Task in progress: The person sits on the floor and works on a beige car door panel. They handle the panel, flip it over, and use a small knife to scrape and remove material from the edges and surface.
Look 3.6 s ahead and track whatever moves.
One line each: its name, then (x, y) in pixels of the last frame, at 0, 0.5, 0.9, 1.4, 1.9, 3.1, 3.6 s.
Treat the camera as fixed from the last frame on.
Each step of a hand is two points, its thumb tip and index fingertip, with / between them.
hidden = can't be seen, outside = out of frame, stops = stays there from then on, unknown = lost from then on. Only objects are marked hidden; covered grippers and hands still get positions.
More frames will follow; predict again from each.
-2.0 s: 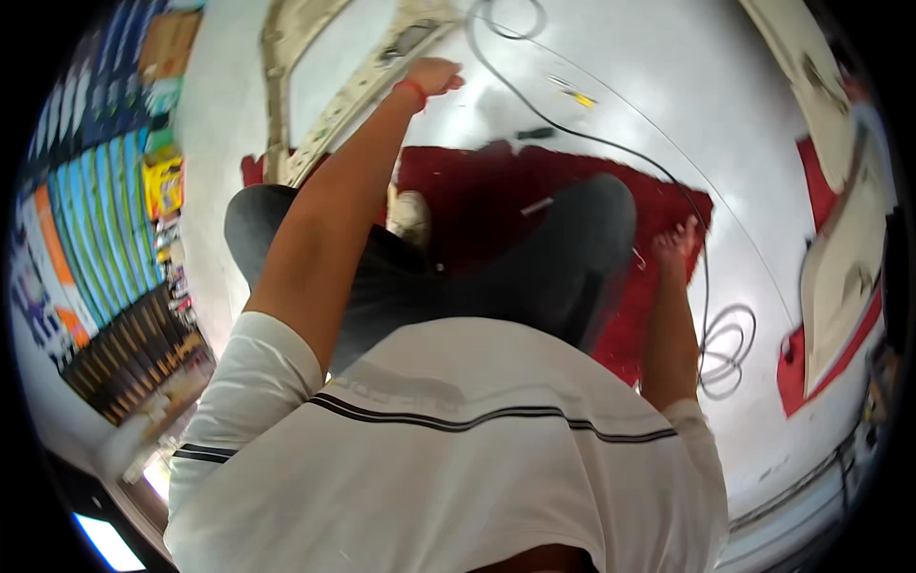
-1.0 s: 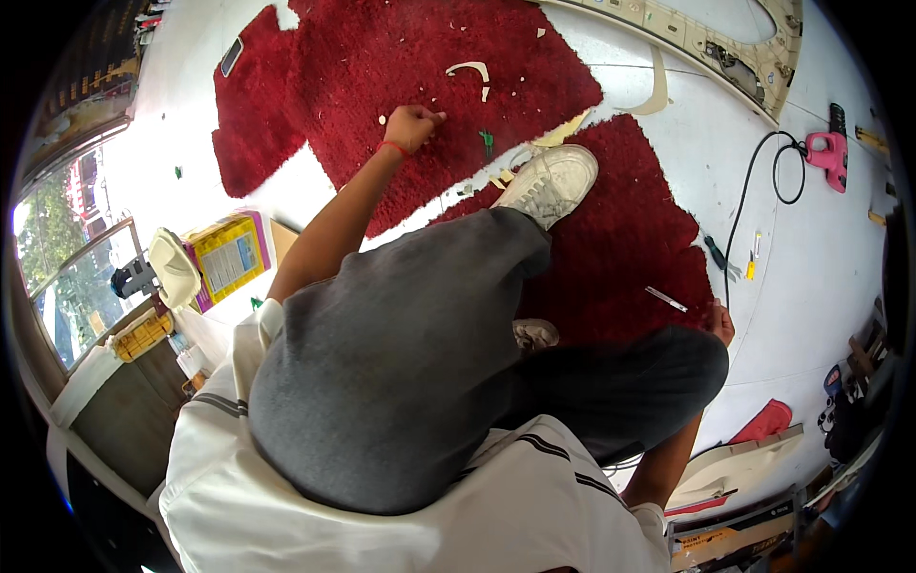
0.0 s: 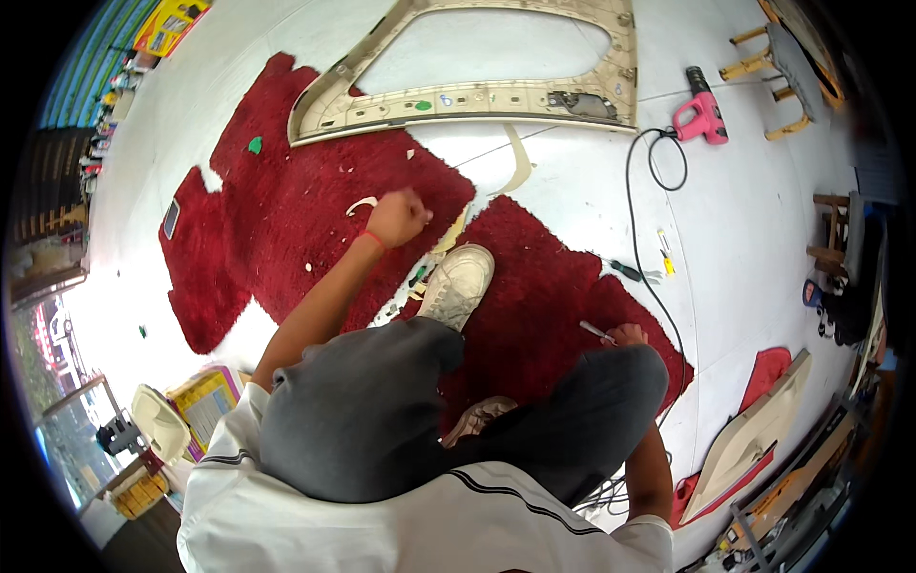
beige door panel frame with large cutout: (472, 95) (504, 84) (549, 31) outside hidden (851, 178) (820, 142)
small silver knife: (597, 332) hidden hidden hidden (699, 479) hidden hidden
left hand: (427, 218)/(420, 217) (446, 132)/(444, 123) (451, 94)/(438, 79) unknown
right hand: (608, 340)/(612, 333) (640, 406)/(640, 406) (746, 293)/(743, 287) (811, 106)/(723, 64) (878, 250)/(851, 198) (868, 213)/(862, 211) (841, 184)/(825, 166)

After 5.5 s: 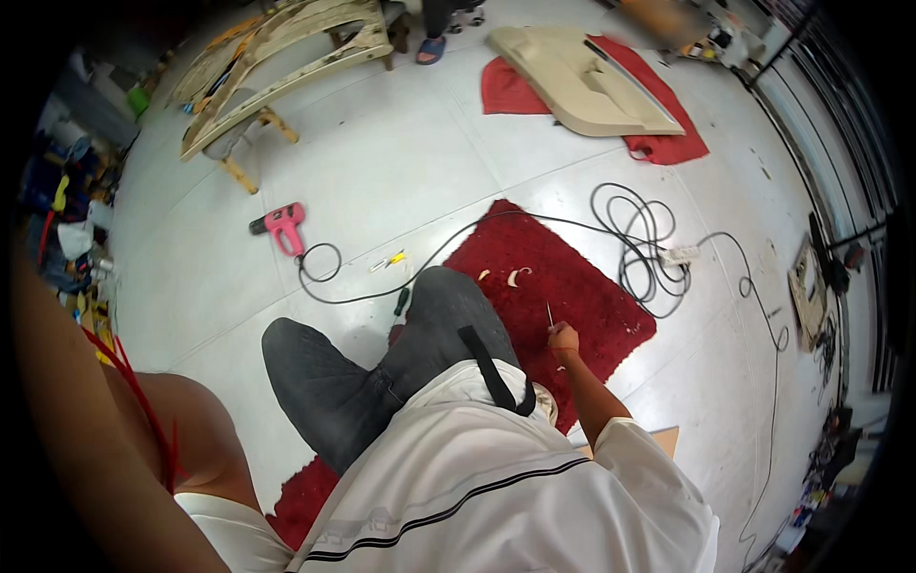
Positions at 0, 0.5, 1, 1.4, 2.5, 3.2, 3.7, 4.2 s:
beige door panel with silver trim and handle: (587, 83) (587, 83) (587, 83) (587, 83) (566, 182) (538, 220) (535, 227) (532, 210)
small silver knife: (550, 317) (614, 309) (612, 300) (612, 300) (612, 300) hidden hidden hidden
right hand: (549, 329)/(552, 331) (600, 320)/(603, 324) (596, 217)/(593, 231) (585, 200)/(582, 212) (691, 224)/(661, 215) (653, 239)/(627, 234) stops

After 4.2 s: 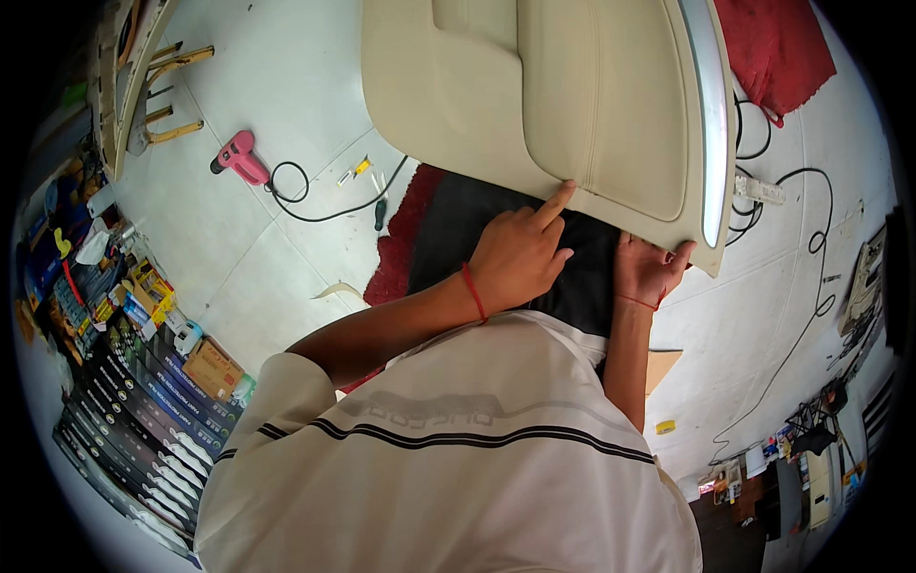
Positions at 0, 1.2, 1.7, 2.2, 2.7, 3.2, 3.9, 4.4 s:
beige door panel with silver trim and handle: (551, 93) hidden (556, 62) (566, 41) (579, 31) (565, 89) (568, 13) (580, 84)
left hand: (564, 255)/(549, 239) (584, 130)/(500, 53) (580, 125)/(496, 60) (579, 123)/(512, 59) (543, 258)/(553, 200) (543, 242)/(557, 193) (556, 216)/(561, 185) (545, 166)/(567, 149)

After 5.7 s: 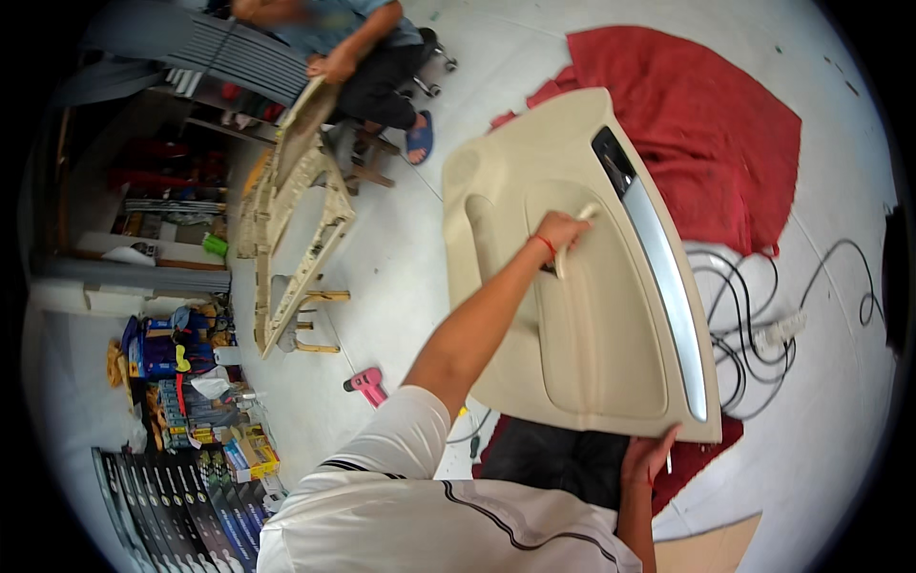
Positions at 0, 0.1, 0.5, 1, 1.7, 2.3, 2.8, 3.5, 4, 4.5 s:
beige door panel with silver trim and handle: (580, 272) (570, 260) (536, 276) (442, 524) (430, 569) outside (465, 565) (454, 572) outside outside
left hand: (591, 226)/(578, 236) (589, 216)/(575, 227) (527, 248)/(517, 292) (292, 464)/(305, 483) (310, 516)/(326, 534) (325, 540)/(336, 552) (333, 515)/(340, 527) (329, 512)/(336, 529) (330, 522)/(336, 536) (334, 524)/(340, 536)
right hand: (680, 427)/(668, 407) (686, 428)/(676, 405) (831, 372)/(821, 332) (654, 543)/(718, 457) outside/(716, 523) outside outside/(684, 561) outside/(687, 565) outside outside

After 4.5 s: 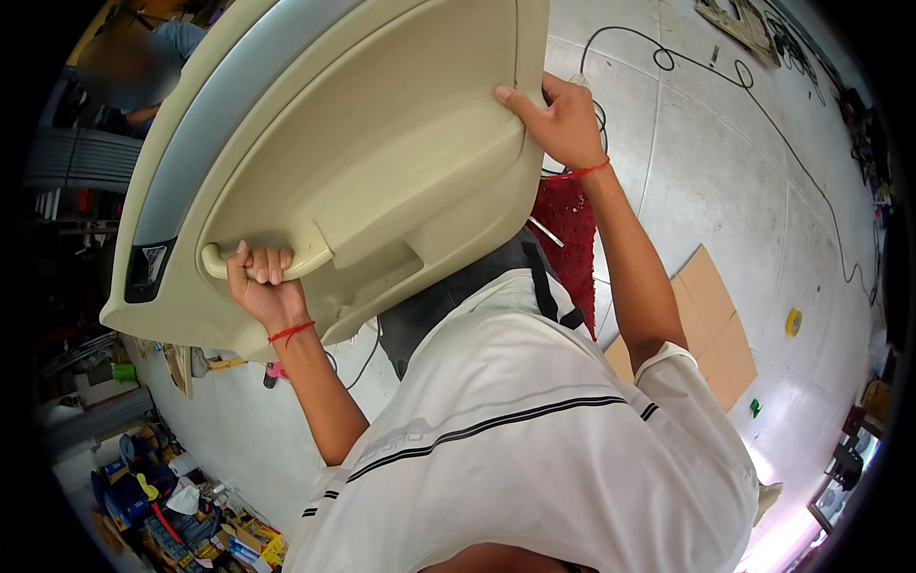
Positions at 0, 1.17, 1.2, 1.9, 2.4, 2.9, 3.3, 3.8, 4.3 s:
beige door panel with silver trim and handle: (336, 172) (321, 204) (318, 209) (316, 206) (328, 195) (353, 194) (358, 195) (323, 232) (337, 216)
left hand: (238, 246)/(245, 267) (241, 251)/(248, 271) (242, 250)/(248, 270) (245, 254)/(252, 275) (245, 280)/(253, 299) (254, 300)/(263, 316) (255, 301)/(265, 315) (266, 290)/(273, 310) (282, 269)/(287, 286)
right hand: (502, 94)/(508, 82) (503, 110)/(498, 97) (503, 111)/(498, 98) (498, 108)/(496, 97) (510, 126)/(501, 105) (513, 141)/(507, 121) (513, 136)/(509, 113) (507, 124)/(505, 104) (387, 257)/(371, 221)

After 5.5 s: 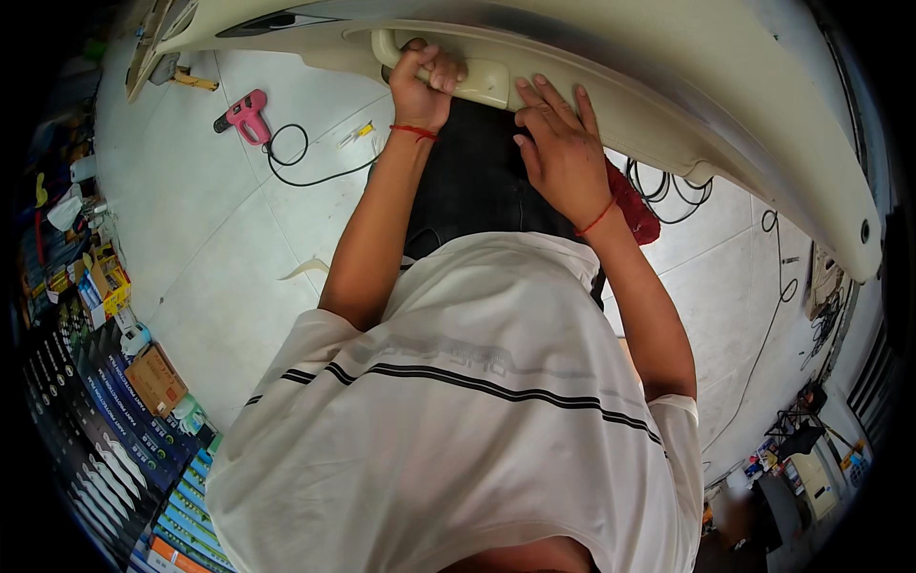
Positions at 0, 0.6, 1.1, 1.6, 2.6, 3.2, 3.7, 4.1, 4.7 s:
beige door panel with silver trim and handle: (551, 72) (559, 39) (547, 23) (540, 40) (443, 190) (481, 165) (487, 167) (493, 172) (484, 179)
left hand: (430, 47)/(425, 66) (519, 10)/(513, 20) outside/(502, 4) (528, 21)/(522, 22) (452, 201)/(445, 187) (449, 195)/(443, 180) stops
right hand: (528, 139)/(527, 125) (569, 110)/(565, 94) outside outside (514, 278)/(554, 269) (505, 261)/(534, 255) (510, 266)/(527, 248) (601, 309)/(608, 255) (810, 317)/(780, 341)

